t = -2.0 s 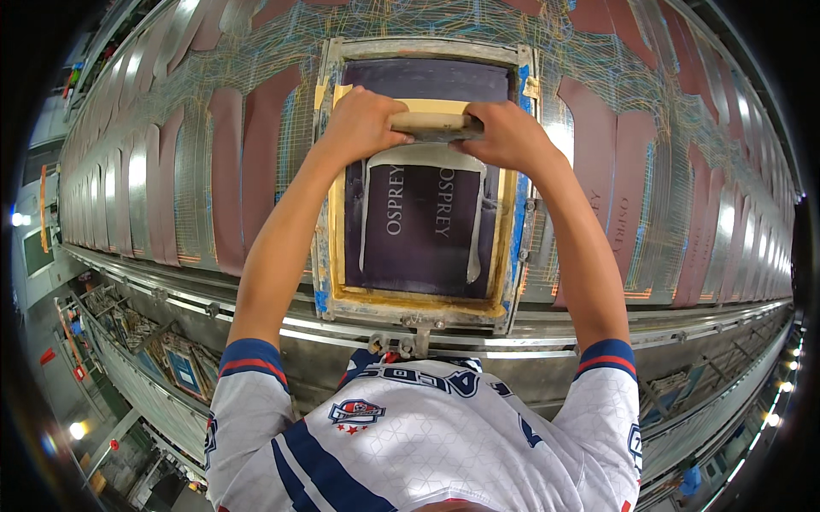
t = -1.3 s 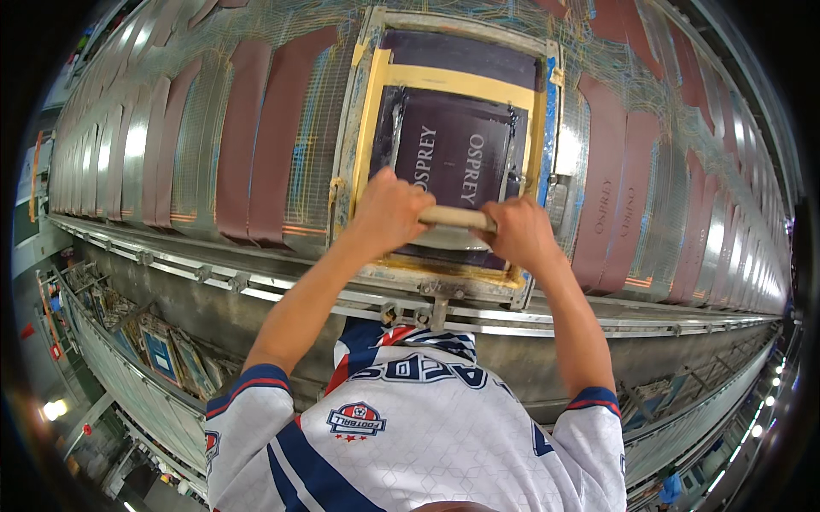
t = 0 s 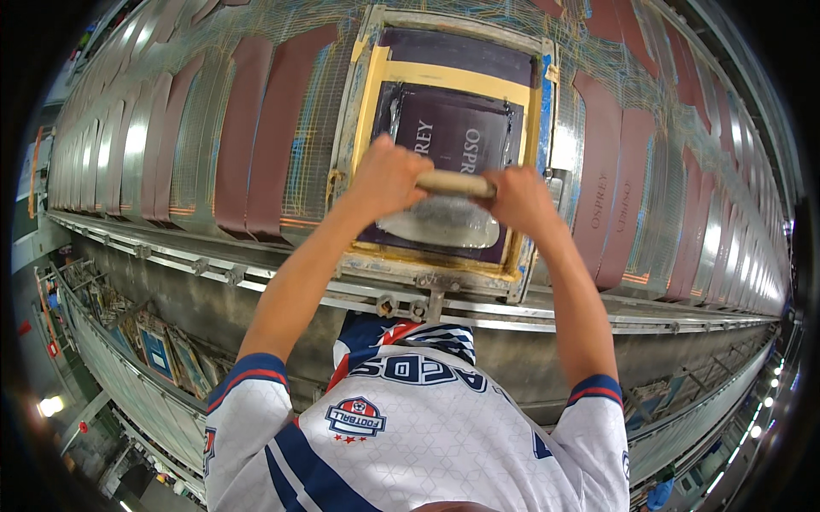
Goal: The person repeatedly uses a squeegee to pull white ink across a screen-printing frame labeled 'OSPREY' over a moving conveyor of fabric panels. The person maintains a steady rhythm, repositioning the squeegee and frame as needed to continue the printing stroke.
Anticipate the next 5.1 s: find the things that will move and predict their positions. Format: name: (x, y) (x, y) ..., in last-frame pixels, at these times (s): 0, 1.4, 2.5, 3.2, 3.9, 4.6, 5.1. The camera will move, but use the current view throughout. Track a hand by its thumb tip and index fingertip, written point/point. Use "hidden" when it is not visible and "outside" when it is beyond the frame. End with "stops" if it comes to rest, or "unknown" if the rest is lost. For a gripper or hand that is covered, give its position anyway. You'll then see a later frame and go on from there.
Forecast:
wooden-handled squeegee: (452, 184) (586, 263) (648, 285) (645, 303) (449, 260) (479, 171) (476, 96)
OSPREY screen-printing frame: (446, 154) (446, 154) (577, 172) (590, 184) (454, 154) (451, 148) (451, 148)
left hand: (426, 198)/(422, 173) (563, 298)/(572, 280) (631, 291)/(643, 280) (628, 304)/(639, 296) (434, 296)/(415, 287) (453, 179)/(445, 160) (461, 110)/(455, 93)
right hand: (478, 200)/(486, 185) (691, 499)/(741, 446) (695, 230)/(689, 232) (693, 233)/(689, 235) (589, 204)/(588, 203) (566, 148)/(571, 148) (501, 119)/(510, 107)

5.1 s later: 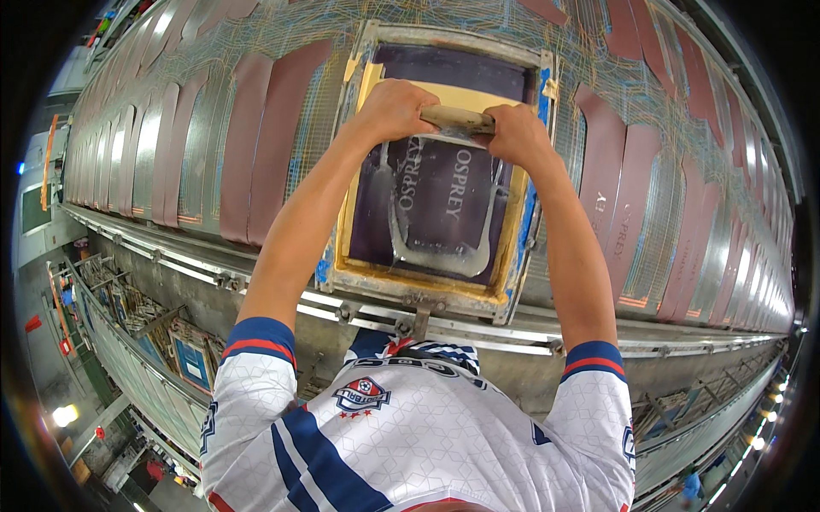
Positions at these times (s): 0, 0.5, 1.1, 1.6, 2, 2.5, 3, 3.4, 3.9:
wooden-handled squeegee: (451, 119) (425, 244) (454, 94) (418, 264) (450, 104) (443, 119) (416, 293) (437, 230) (416, 271)
left hand: (433, 135)/(428, 116) (397, 250)/(395, 229) (433, 115)/(428, 94) (396, 267)/(392, 251) (427, 120)/(423, 98) (422, 138)/(413, 118) (383, 302)/(386, 291) (407, 239)/(401, 220) (382, 270)/(389, 263)
right hand: (478, 142)/(489, 129) (446, 255)/(459, 242) (472, 125)/(484, 109) (440, 272)/(448, 261) (470, 129)/(482, 112) (464, 145)/(476, 128) (526, 220)/(541, 213) (566, 202)/(564, 209) (562, 203)/(567, 205)

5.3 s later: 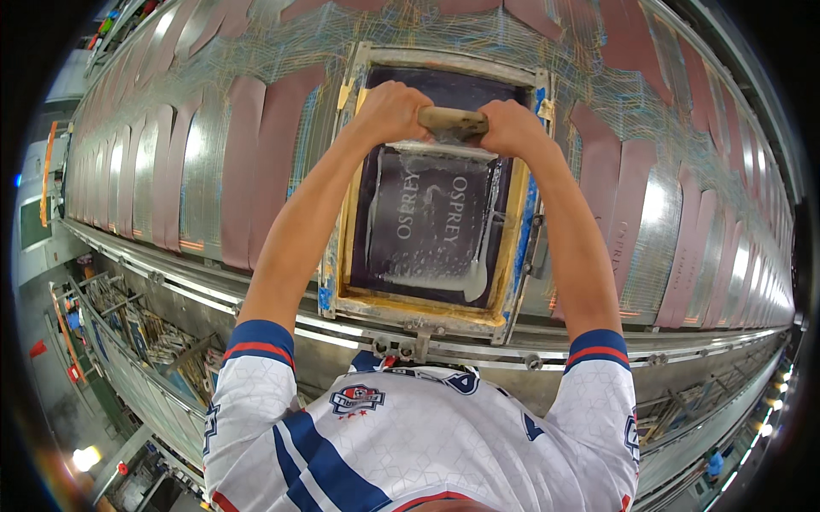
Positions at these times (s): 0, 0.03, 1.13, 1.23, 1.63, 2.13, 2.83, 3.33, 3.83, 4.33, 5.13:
wooden-handled squeegee: (448, 122) (448, 121) (449, 124) (448, 129) (421, 286) (450, 139) (422, 280) (416, 333) (440, 164) (297, 319) (214, 196)
OSPREY screen-printing frame: (436, 192) (436, 192) (436, 192) (436, 192) (436, 192) (436, 192) (436, 192) (435, 188) (428, 182) (337, 190) (278, 176)
left hand: (429, 139)/(421, 118) (430, 138)/(421, 117) (427, 145)/(424, 118) (427, 147)/(423, 122) (402, 293)/(396, 279) (424, 157)/(424, 129) (400, 288)/(394, 276) (385, 337)/(384, 328) (406, 180)/(401, 158) (272, 321)/(274, 312) (204, 212)/(199, 194)
right hand: (471, 143)/(482, 130) (472, 143)/(481, 129) (472, 147)/(483, 135) (471, 152)/(480, 140) (441, 299)/(450, 287) (473, 163)/(483, 149) (443, 294)/(454, 280) (549, 228)/(547, 236) (557, 224)/(557, 228) (413, 227)/(425, 234) (280, 170)/(304, 168)

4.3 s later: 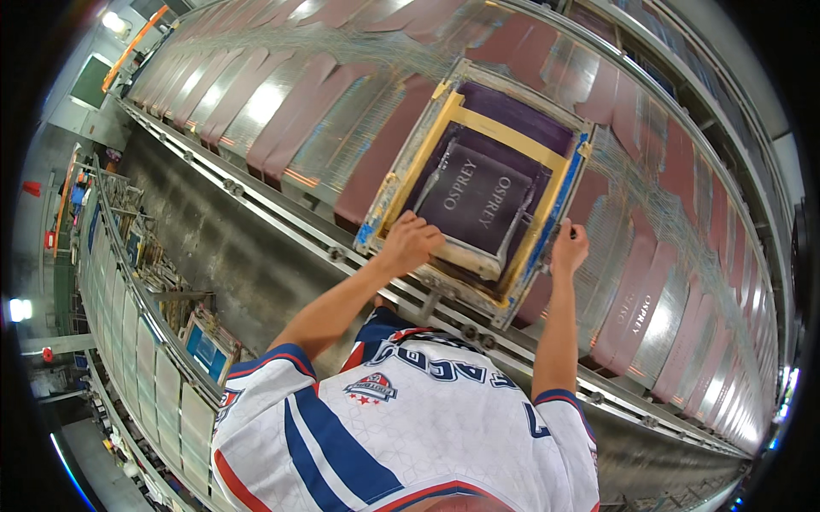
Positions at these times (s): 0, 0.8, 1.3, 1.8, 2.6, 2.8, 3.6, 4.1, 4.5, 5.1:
wooden-handled squeegee: (457, 255) (403, 135) (429, 99) (387, 157) (406, 136) (372, 177) (436, 92) (366, 177) (365, 191) (342, 148)
OSPREY screen-printing frame: (479, 191) (415, 162) (417, 161) (417, 161) (417, 161) (417, 161) (417, 161) (417, 161) (419, 162) (398, 142)
left hand: (426, 251)/(438, 241) (382, 142)/(384, 126) (413, 104)/(414, 95) (368, 158)/(368, 150) (388, 137)/(387, 127) (358, 176)/(359, 166) (422, 99)/(421, 86) (349, 179)/(351, 168) (345, 193)/(345, 180) (320, 149)/(324, 143)
right hand: (567, 219)/(566, 229) (476, 149)/(488, 159) (436, 112)/(443, 108) (394, 169)/(403, 165) (415, 154)/(423, 148) (382, 185)/(389, 179) (442, 108)/(451, 105) (371, 179)/(383, 175) (478, 168)/(482, 180) (452, 133)/(457, 144)

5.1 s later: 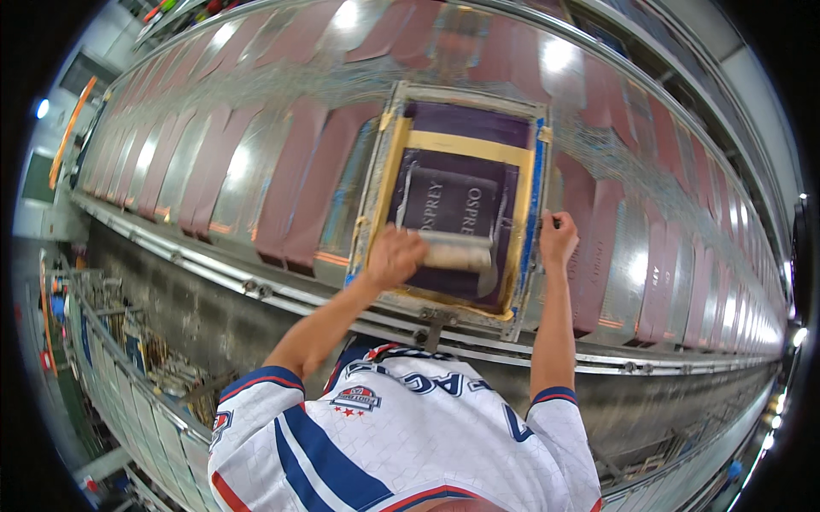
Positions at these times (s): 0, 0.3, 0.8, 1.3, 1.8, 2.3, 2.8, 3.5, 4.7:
wooden-handled squeegee: (446, 252) (388, 297) (633, 331) (639, 215) (621, 307) (630, 214) (619, 295) (631, 209) (645, 277)
OSPREY screen-printing frame: (455, 205) (400, 211) (582, 252) stops
left hand: (415, 255)/(421, 249) (353, 303)/(358, 288) (625, 338)/(629, 329) (632, 222)/(628, 209) (614, 309)/(616, 301) (624, 224)/(621, 210) (613, 302)/(613, 292) (626, 218)/(625, 200) (633, 285)/(634, 272)
right hand: (547, 212)/(550, 222) (490, 228)/(494, 233) (666, 276)/(664, 282) (645, 233)/(645, 224) (629, 314)/(629, 304) (636, 226)/(636, 220) (625, 305)/(628, 296) (639, 224)/(636, 214) (673, 277)/(665, 282)

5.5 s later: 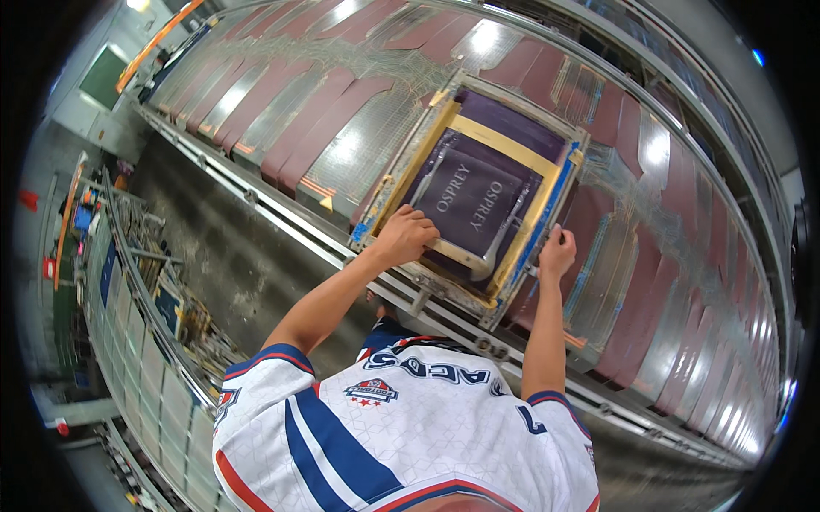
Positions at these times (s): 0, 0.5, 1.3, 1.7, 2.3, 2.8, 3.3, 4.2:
wooden-handled squeegee: (451, 251) (395, 191) (433, 131) (444, 109) (366, 207) (488, 111) (611, 288) (636, 237)
OSPREY screen-printing frame: (471, 195) (438, 172) (451, 193) stops
left hand: (420, 248)/(434, 237) (380, 176)/(394, 178) (415, 134)/(423, 125) (428, 115)/(432, 107) (348, 213)/(351, 199) (473, 118)/(470, 106) (600, 287)/(604, 279) (628, 240)/(629, 231)
right hand: (558, 225)/(556, 233) (508, 182)/(506, 191) (453, 125)/(461, 132) (449, 120)/(457, 116) (376, 224)/(383, 214) (499, 127)/(505, 119) (616, 297)/(620, 289) (639, 249)/(641, 242)

